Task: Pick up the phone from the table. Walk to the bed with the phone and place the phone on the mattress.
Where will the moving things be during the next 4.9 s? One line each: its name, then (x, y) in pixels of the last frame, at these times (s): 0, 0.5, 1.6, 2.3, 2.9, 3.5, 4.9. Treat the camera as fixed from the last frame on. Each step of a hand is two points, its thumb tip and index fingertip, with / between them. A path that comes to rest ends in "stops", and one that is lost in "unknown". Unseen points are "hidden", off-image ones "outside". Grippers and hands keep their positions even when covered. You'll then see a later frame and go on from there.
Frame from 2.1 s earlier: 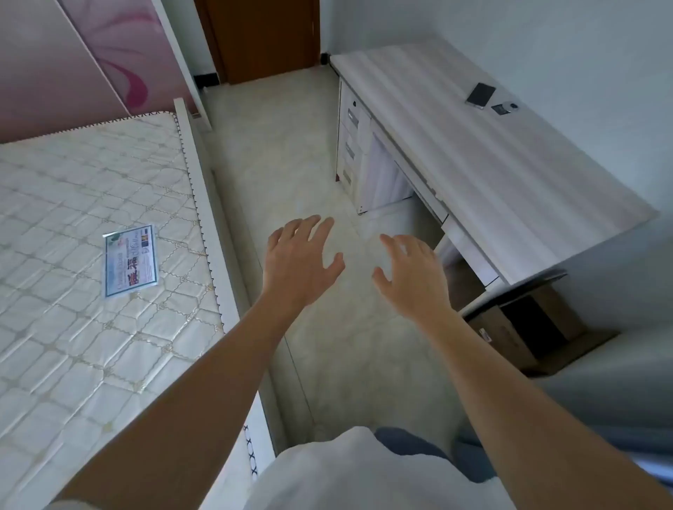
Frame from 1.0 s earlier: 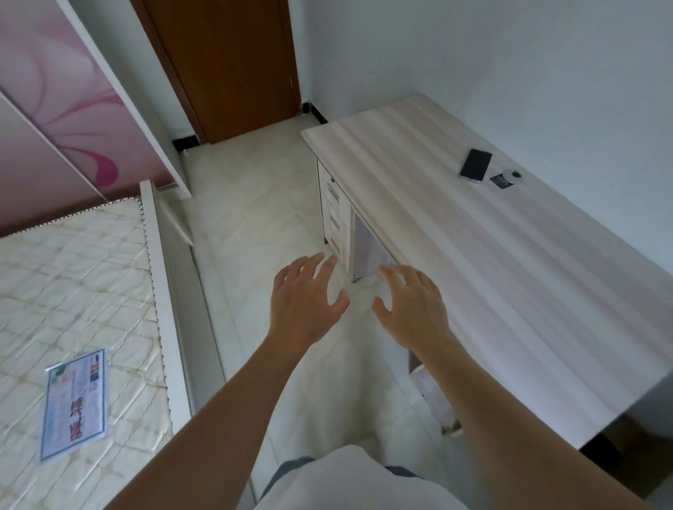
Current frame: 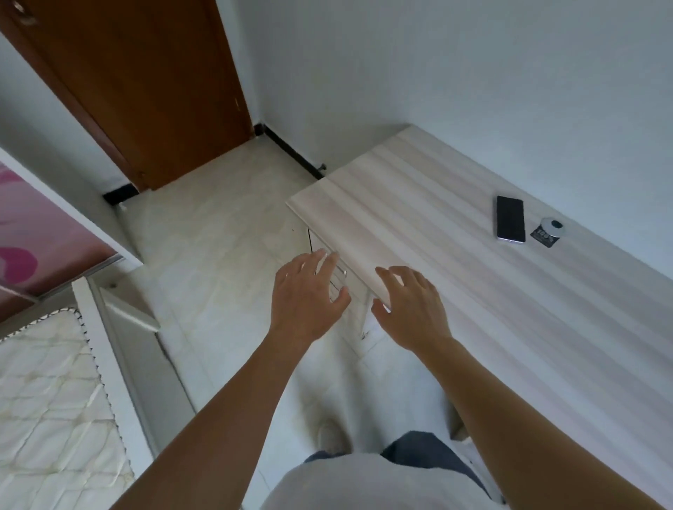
black smartphone: (510, 219) (510, 219) (510, 219) (512, 220) (519, 224) (550, 207) (503, 208)
left hand: (343, 286)/(331, 258) (419, 246)/(415, 221) (513, 221)/(502, 209) (527, 228)/(511, 199) (532, 232)/(513, 210) (558, 209)/(552, 198) (512, 195)/(504, 192)
right hand: (376, 304)/(383, 274) (443, 270)/(454, 248) (540, 264)/(556, 255) (524, 259)/(542, 253) (522, 259)/(544, 251) (577, 225)/(579, 227) (522, 214)/(512, 214)

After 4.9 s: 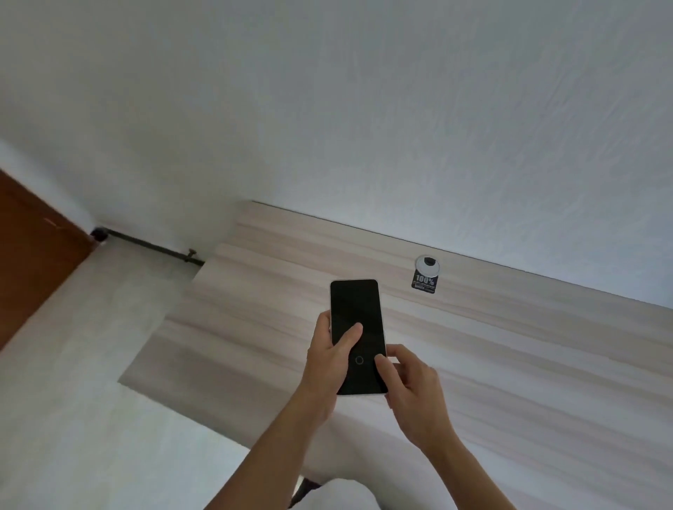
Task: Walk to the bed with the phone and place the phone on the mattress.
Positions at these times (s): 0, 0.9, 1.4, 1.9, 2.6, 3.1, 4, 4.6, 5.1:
black smartphone: (359, 335) outside outside outside outside outside outside outside hidden
left hand: (360, 323)/(352, 315) outside outside outside outside outside outside outside unknown
right hand: (379, 355)/(368, 360) outside outside outside outside outside outside outside unknown

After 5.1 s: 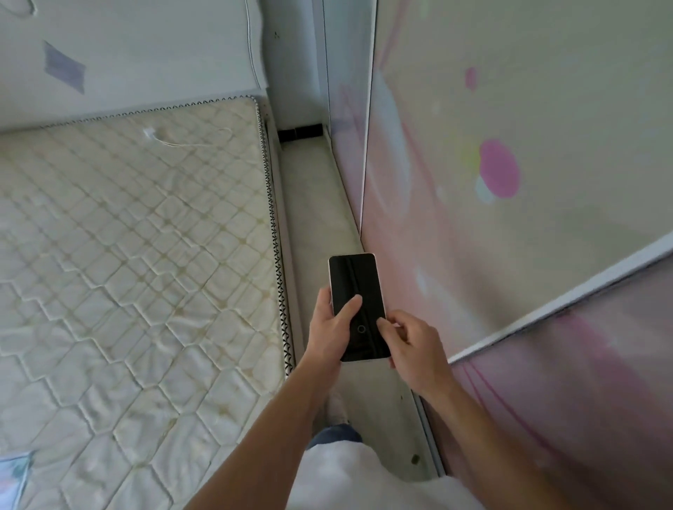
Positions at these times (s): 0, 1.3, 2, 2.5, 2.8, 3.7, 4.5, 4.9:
black smartphone: (359, 307) (300, 131) (281, 80) (268, 62) (260, 50) (246, 29) (213, 86) (218, 122)
left hand: (359, 300)/(354, 295) (295, 99)/(292, 98) (270, 46)/(269, 49) (256, 28)/(256, 31) (250, 16)/(249, 19) outside (199, 56)/(196, 61) (205, 97)/(201, 101)
right hand: (381, 322)/(377, 337) (309, 108)/(307, 118) (280, 54)/(280, 60) (264, 30)/(264, 33) (259, 19)/(257, 19) outside (206, 48)/(213, 52) (215, 82)/(217, 91)

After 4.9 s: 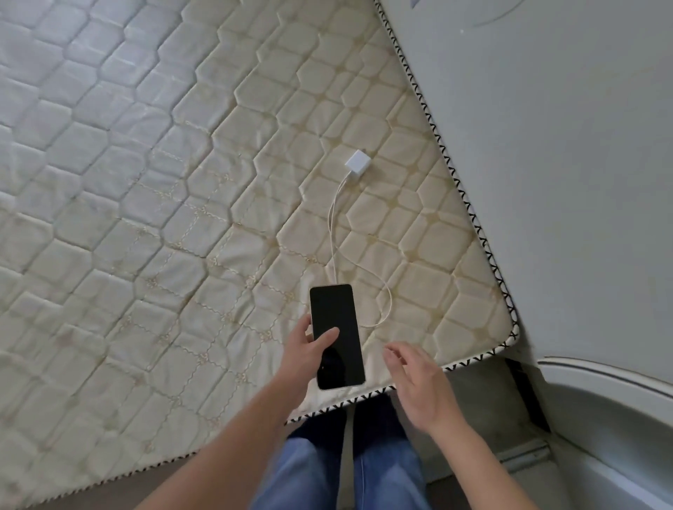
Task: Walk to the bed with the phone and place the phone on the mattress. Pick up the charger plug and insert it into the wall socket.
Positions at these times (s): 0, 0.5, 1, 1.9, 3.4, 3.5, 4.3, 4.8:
black smartphone: (338, 335) (310, 310) (319, 303) (320, 310) (320, 310) (320, 310) hidden hidden
white charger plug: (357, 162) (357, 162) (357, 162) (357, 162) (488, 192) (559, 228) outside outside
white charging cable: (343, 258) (343, 258) (343, 258) (343, 258) (412, 300) (447, 329) outside (584, 509)
left hand: (337, 332)/(332, 320) (310, 304)/(304, 296) (316, 295)/(297, 303) (310, 238)/(293, 201) (382, 196)/(371, 155) (432, 204)/(424, 152) outside outside
right hand: (387, 355)/(379, 353) (363, 317)/(362, 295) (360, 316)/(361, 291) (349, 181)/(367, 178) (473, 193)/(459, 212) (539, 229)/(525, 254) outside outside

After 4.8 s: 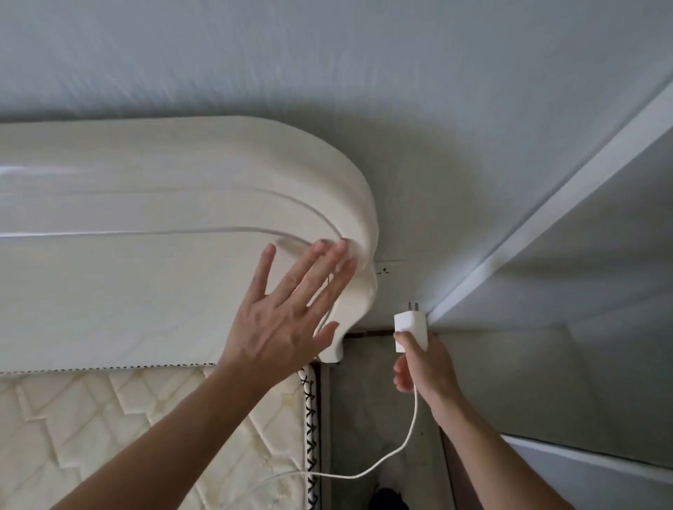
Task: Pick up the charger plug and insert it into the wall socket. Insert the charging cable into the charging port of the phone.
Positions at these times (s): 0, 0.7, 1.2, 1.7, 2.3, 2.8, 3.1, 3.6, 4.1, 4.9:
white charger plug: (411, 329) (392, 296) (386, 291) (388, 289) (386, 284) (386, 282) (387, 278) (386, 285) stops
white charging cable: (357, 475) (380, 409) (371, 407) (375, 406) (373, 405) (378, 405) (385, 392) outside stops
left hand: (328, 314)/(342, 256) (355, 305)/(342, 265) (357, 307)/(341, 265) (358, 306)/(340, 264) (360, 310)/(349, 267) (358, 308)/(338, 264) (344, 307)/(337, 264) (338, 344)/(345, 280) (314, 436)/(285, 346) outside
right hand: (397, 337)/(399, 347) (382, 300)/(381, 304) (376, 291)/(379, 300) (378, 288)/(377, 295) (378, 282)/(373, 294) (375, 282)/(373, 291) (382, 279)/(381, 282) (383, 288)/(394, 285) (389, 370)/(399, 313) outside

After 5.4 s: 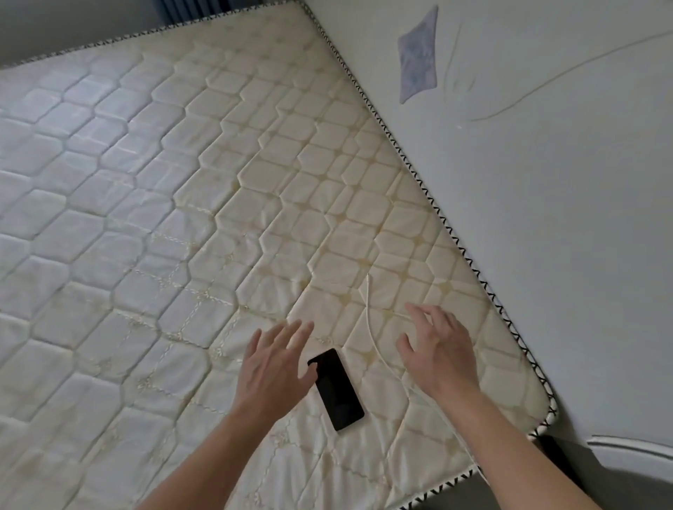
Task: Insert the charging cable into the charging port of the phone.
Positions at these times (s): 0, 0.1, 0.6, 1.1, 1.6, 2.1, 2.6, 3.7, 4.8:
white charging cable: (391, 370) (391, 370) (391, 370) (389, 382) (359, 422) (381, 466) (370, 463) stops
left hand: (319, 366)/(310, 324) (315, 357)/(312, 318) (315, 344)/(314, 311) (306, 350)/(309, 315) (333, 401)/(333, 362) (351, 389)/(343, 343) (359, 350)/(352, 308) stops
right hand: (404, 338)/(410, 311) (392, 329)/(397, 307) (361, 297)/(371, 285) (362, 290)/(368, 297) (355, 346)/(360, 352) (374, 407)/(375, 415) (363, 377)/(368, 389) (368, 373)/(372, 390) (365, 369)/(367, 374)

